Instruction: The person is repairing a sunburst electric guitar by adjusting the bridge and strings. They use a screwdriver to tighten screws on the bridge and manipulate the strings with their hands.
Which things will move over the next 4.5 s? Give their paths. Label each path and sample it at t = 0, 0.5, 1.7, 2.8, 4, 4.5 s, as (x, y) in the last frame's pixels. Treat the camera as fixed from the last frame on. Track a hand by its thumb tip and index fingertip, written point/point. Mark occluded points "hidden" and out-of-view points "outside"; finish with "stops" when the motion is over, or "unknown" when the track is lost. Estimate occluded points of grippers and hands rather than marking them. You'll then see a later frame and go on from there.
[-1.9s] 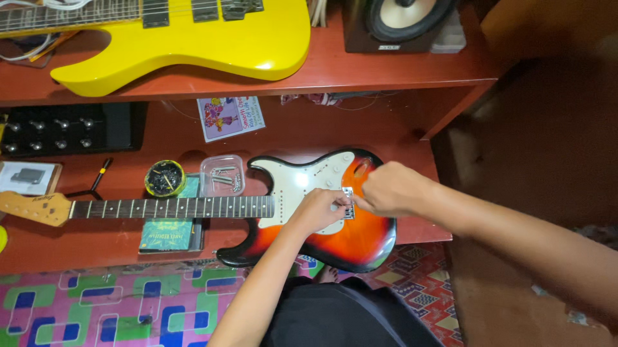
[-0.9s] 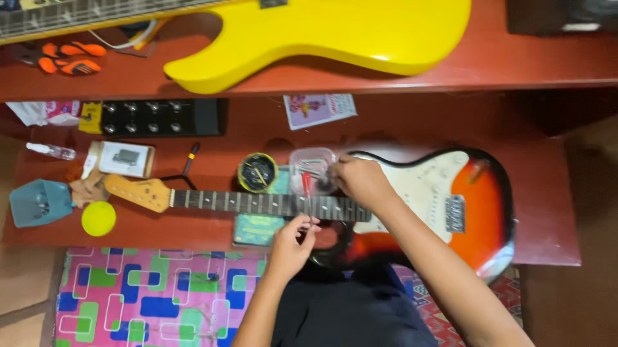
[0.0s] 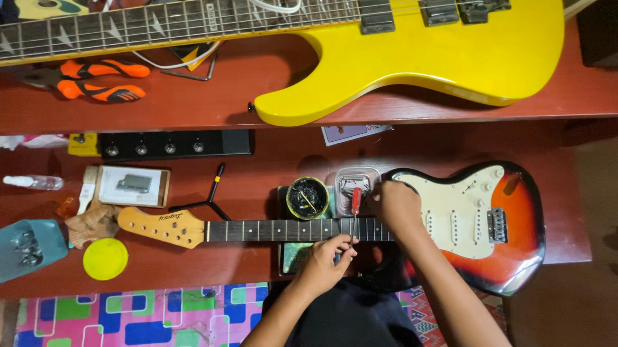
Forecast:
red-handled screwdriver: (354, 212) (349, 206) (269, 199) (261, 211) (339, 213) (426, 215)
small metal screw: hidden hidden (311, 208) (306, 206) (408, 214) (497, 228)
left hand: (351, 251)/(356, 243) (350, 248)/(355, 238) (277, 241)/(282, 234) (266, 254)/(272, 247) (345, 256)/(350, 246) (440, 254)/(439, 245)
right hand: (371, 198)/(377, 203) (375, 204)/(379, 201) (315, 215)/(313, 209) (311, 214)/(308, 208) (415, 220)/(413, 216) (507, 231)/(502, 224)

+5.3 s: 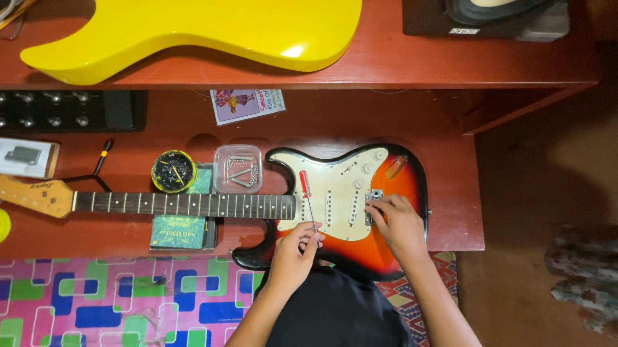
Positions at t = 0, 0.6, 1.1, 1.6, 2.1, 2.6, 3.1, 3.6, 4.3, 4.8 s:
red-handled screwdriver: (308, 197) (417, 210) (413, 205) (411, 203) (406, 202) (403, 198) (400, 195) (397, 195) (396, 188) (390, 187)
left hand: (315, 236)/(319, 228) (383, 228)/(388, 214) (365, 209)/(367, 205) (367, 208)/(367, 206) (366, 207)/(366, 205) (366, 207)/(366, 204) (408, 204)/(414, 180) (403, 203)/(408, 188) (399, 193)/(406, 166) (400, 193)/(397, 175)
right hand: (368, 210)/(371, 203) (416, 200)/(403, 210) (414, 196)/(404, 209) (415, 193)/(403, 206) (411, 192)/(400, 206) (404, 191)/(396, 203) (397, 198)/(395, 204) (399, 199)/(397, 193) (390, 210)/(390, 188) (392, 195)/(401, 190)

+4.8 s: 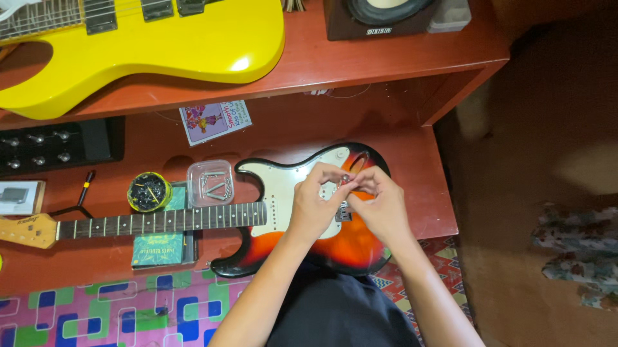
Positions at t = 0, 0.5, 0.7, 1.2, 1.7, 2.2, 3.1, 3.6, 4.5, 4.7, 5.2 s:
red-handled screwdriver: (345, 181) (348, 181) (347, 183) (347, 182) (352, 185) (352, 185) (354, 184) (353, 186) (350, 187) stops
left hand: (353, 185)/(348, 169) (351, 185)/(351, 169) (358, 188)/(353, 168) (353, 186)/(355, 170) (356, 189)/(360, 174) (355, 186)/(360, 176) (355, 188)/(359, 173) (355, 190)/(360, 177) (349, 193)/(358, 172) (348, 193)/(352, 183) (353, 196)/(356, 183)
right hand: (349, 189)/(357, 183) (351, 196)/(345, 181) (354, 187)/(351, 186) (349, 191)/(353, 188) (355, 189)/(357, 191) (355, 192)/(359, 179) (356, 197)/(352, 188) (356, 201)/(360, 190) (355, 200)/(352, 185) (351, 200)/(354, 195) (362, 197)/(362, 194)

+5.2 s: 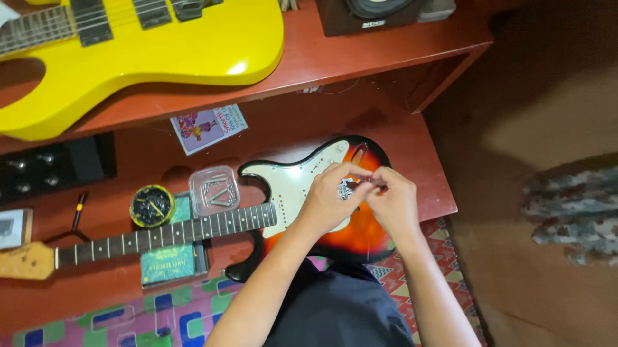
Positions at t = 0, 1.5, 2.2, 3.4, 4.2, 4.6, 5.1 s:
red-handled screwdriver: (359, 184) (367, 177) (365, 183) (359, 181) (363, 177) (365, 177) (325, 174)
left hand: (367, 187)/(369, 174) (370, 177)/(370, 164) (364, 180)/(364, 171) (365, 189)/(361, 173) (367, 180)/(366, 170) (374, 180)/(376, 166) (331, 173)/(318, 149)
right hand: (371, 188)/(371, 185) (359, 181)/(357, 172) (359, 188)/(361, 183) (363, 185)/(362, 190) (366, 179)/(359, 173) (367, 181)/(369, 183) (331, 192)/(329, 185)

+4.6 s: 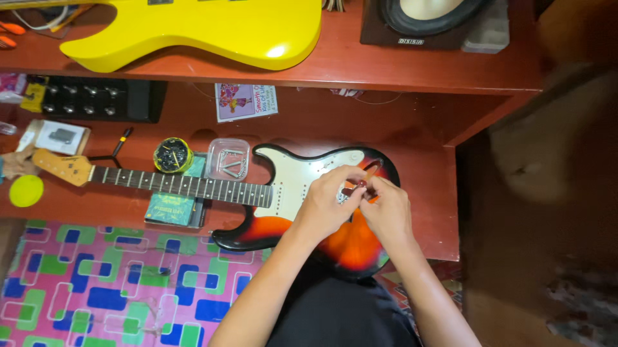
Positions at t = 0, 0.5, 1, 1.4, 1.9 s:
red-handled screwdriver: (359, 186) (311, 168) (195, 171) (157, 181) (145, 173)
left hand: (363, 191)/(369, 177) (313, 168)/(307, 142) (194, 171)/(198, 162) (154, 183)/(163, 178) (141, 173)/(152, 169)
right hand: (364, 192)/(365, 194) (315, 188)/(314, 181) (219, 184)/(222, 183) (230, 160)/(239, 164) (225, 154)/(235, 156)

